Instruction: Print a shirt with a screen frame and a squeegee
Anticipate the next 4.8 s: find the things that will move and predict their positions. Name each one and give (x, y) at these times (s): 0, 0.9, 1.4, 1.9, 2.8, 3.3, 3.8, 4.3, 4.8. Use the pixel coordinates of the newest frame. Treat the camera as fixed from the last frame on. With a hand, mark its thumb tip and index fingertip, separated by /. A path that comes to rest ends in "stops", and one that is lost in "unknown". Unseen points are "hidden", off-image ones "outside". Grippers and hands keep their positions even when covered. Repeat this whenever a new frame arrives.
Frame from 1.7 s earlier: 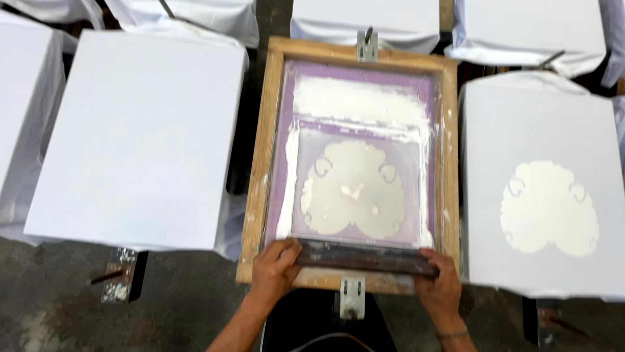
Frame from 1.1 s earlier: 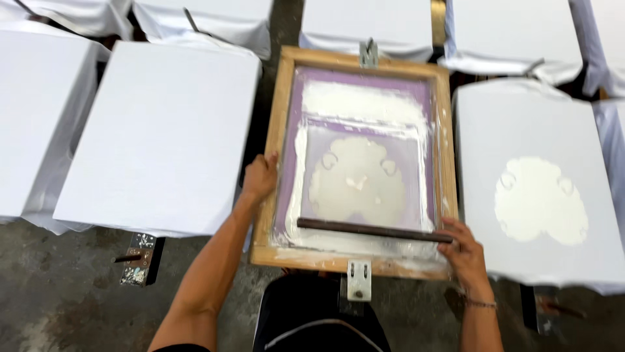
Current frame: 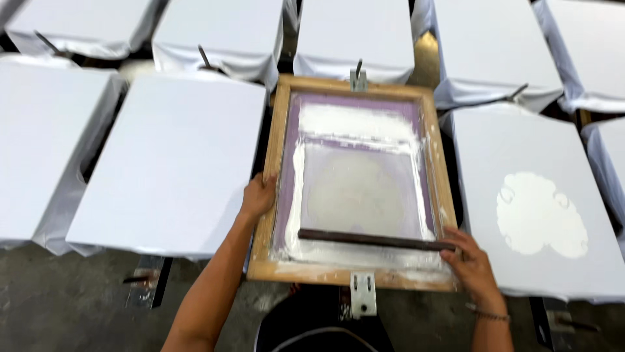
wooden screen printing frame with purple mesh: (355, 179) (355, 172) (352, 176) (358, 166) (358, 166) (358, 166) (358, 166) (355, 167) (364, 168)
dark wooden-handled squeegee: (376, 241) (372, 154) (386, 258) (387, 252) (368, 131) (364, 132) (366, 242) (372, 242) (382, 253)
left hand: (274, 172)/(259, 174) (269, 196)/(264, 197) (263, 234)/(260, 229) (265, 228)/(263, 233) (327, 134)/(320, 121) (327, 134)/(313, 126) (322, 248)/(312, 225) (272, 160)/(269, 181) (274, 162)/(266, 184)
right hand: (442, 252)/(439, 241) (364, 159)/(349, 145) (429, 274)/(429, 249) (423, 259)/(437, 240) (397, 144)/(418, 121) (394, 144)/(415, 127) (417, 256)/(424, 238) (430, 253)/(430, 238) (452, 265)/(451, 247)

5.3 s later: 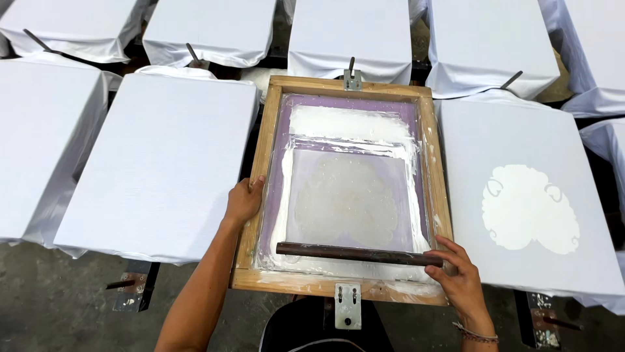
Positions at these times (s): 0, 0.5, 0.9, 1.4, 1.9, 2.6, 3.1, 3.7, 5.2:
dark wooden-handled squeegee: (361, 255) (361, 259) (361, 264) (357, 263) (356, 263) stops
left hand: (262, 175)/(258, 195) (324, 196)/(324, 173) (333, 187)/(328, 163) (347, 179)/(344, 157) (362, 183)/(361, 163) (341, 192)/(341, 169) (353, 200)/(356, 180) (373, 199)/(378, 179) (382, 220)/(385, 200)
right hand: (426, 266)/(426, 254) (424, 271)/(424, 257) (425, 276)/(425, 259) (424, 275)/(424, 257) (421, 275)/(424, 258) (422, 273)/(425, 256) (422, 275)/(425, 257) (422, 274)/(424, 256) (416, 277)/(423, 257)

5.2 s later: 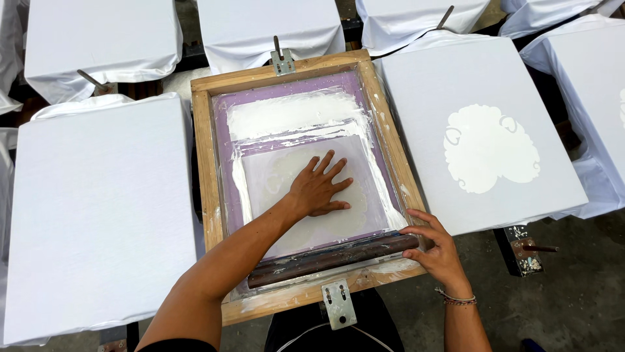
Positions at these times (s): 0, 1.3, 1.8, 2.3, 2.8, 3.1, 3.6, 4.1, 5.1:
left hand: (351, 206)/(350, 183) (343, 194)/(339, 171) (331, 200)/(327, 175) (297, 209)/(309, 194) (302, 221)/(325, 209) (312, 220)/(336, 207) (335, 218)/(362, 206) (313, 189)/(336, 166) (283, 223)/(302, 197)

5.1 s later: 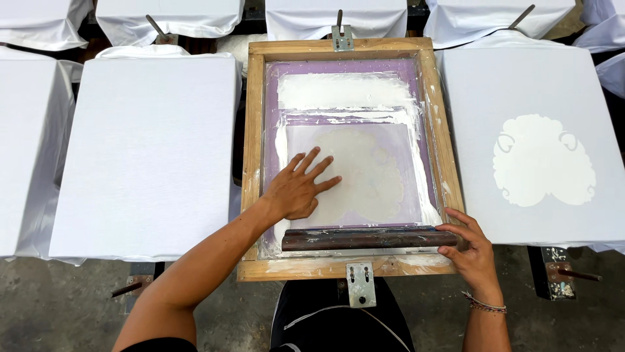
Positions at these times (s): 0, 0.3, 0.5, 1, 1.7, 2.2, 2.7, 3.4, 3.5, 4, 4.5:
left hand: (317, 199)/(340, 177) (315, 188)/(332, 165) (318, 181)/(331, 162) (322, 173)/(338, 149) (293, 208)/(309, 188) (298, 201)/(314, 180) (297, 193)/(311, 169) (287, 211)/(303, 190) (290, 216)/(303, 197) (291, 213)/(317, 207) (327, 191)/(340, 177)

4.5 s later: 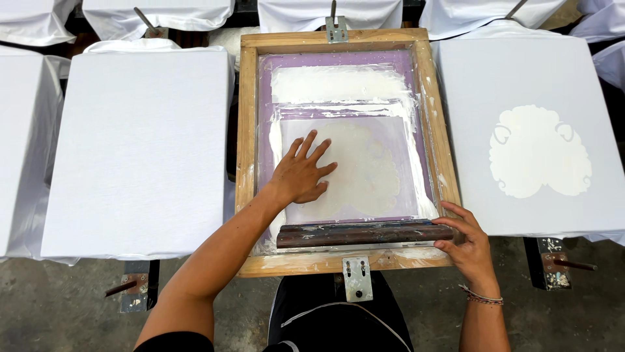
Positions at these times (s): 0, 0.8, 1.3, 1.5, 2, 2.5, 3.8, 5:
dark wooden-handled squeegee: (365, 234) (364, 234) (366, 231) (363, 231) (370, 236) (356, 129) (387, 229) (376, 220)
left hand: (322, 183)/(335, 169) (362, 200)/(365, 179) (292, 171)/(297, 151) (264, 195)/(254, 195) (252, 205)/(247, 204) (236, 226)/(226, 230) (217, 296)/(217, 281) (243, 222)/(242, 226)
right hand: (428, 243)/(434, 220) (428, 243)/(433, 221) (433, 240)/(435, 221) (407, 247)/(405, 222) (369, 245)/(350, 231) (358, 138)/(339, 124) (438, 235)/(440, 218) (428, 224)/(435, 207)

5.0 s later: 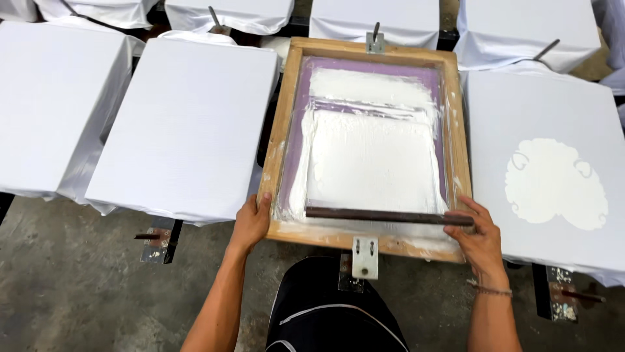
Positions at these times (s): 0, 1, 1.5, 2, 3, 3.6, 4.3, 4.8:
wooden screen printing frame with purple mesh: (369, 147) (367, 126) (367, 126) (367, 126) (363, 127) (370, 120) (360, 134) (350, 126)
dark wooden-handled squeegee: (390, 216) (382, 214) (383, 128) (374, 166) (379, 220) (384, 212) (374, 205) (371, 206)
left hand: (270, 192)/(266, 201) (239, 242)/(231, 264) (334, 128)/(330, 120) (327, 168)/(323, 153) (280, 132)/(275, 140) (283, 113)/(275, 134) (279, 126)/(277, 139) (267, 162)/(265, 166)
right hand: (439, 225)/(448, 212) (432, 222)/(445, 201) (419, 140)/(439, 121) (412, 176)/(427, 157) (434, 239)/(436, 216) (442, 226)/(443, 208) (437, 220)/(437, 206) (361, 213)/(340, 198)

